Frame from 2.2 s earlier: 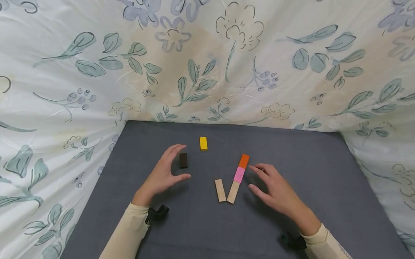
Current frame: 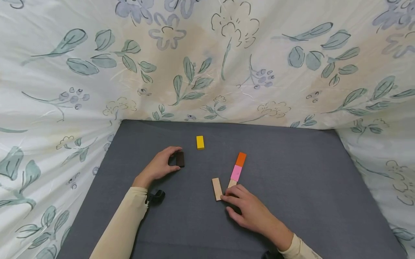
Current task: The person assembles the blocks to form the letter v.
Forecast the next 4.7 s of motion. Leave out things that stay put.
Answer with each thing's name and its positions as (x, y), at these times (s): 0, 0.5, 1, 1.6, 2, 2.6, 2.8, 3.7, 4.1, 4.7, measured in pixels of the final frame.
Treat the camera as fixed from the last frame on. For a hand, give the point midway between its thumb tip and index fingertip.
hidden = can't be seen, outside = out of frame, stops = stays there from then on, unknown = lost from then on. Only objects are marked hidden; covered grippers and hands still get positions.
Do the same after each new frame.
dark brown block: (180, 159) (180, 160) (183, 160) (188, 159) (191, 158) (196, 161) (199, 162) (204, 163) (206, 163) (209, 166)
left hand: (182, 159) (182, 159) (185, 160) (191, 159) (193, 159) (200, 161) (202, 162) (207, 163) (209, 163) (212, 165)

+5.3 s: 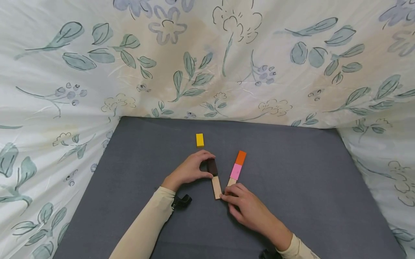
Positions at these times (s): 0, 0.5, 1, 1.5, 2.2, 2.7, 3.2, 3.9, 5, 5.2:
left hand: (216, 167) (216, 169) (216, 169) (217, 169) (200, 146) (198, 142) (198, 139) (201, 139) stops

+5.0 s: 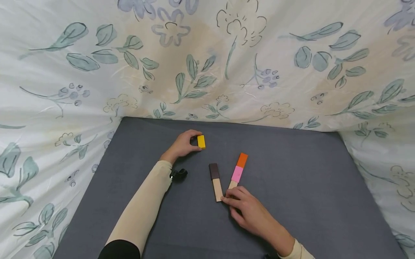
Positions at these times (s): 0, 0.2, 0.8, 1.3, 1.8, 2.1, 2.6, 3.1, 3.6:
yellow block: (201, 142) (201, 142) (201, 143) (204, 146) (208, 149) (209, 150) (211, 154) (211, 155) hidden
left hand: (203, 141) (203, 141) (203, 143) (207, 146) (210, 149) (211, 151) (213, 155) (214, 156) unknown

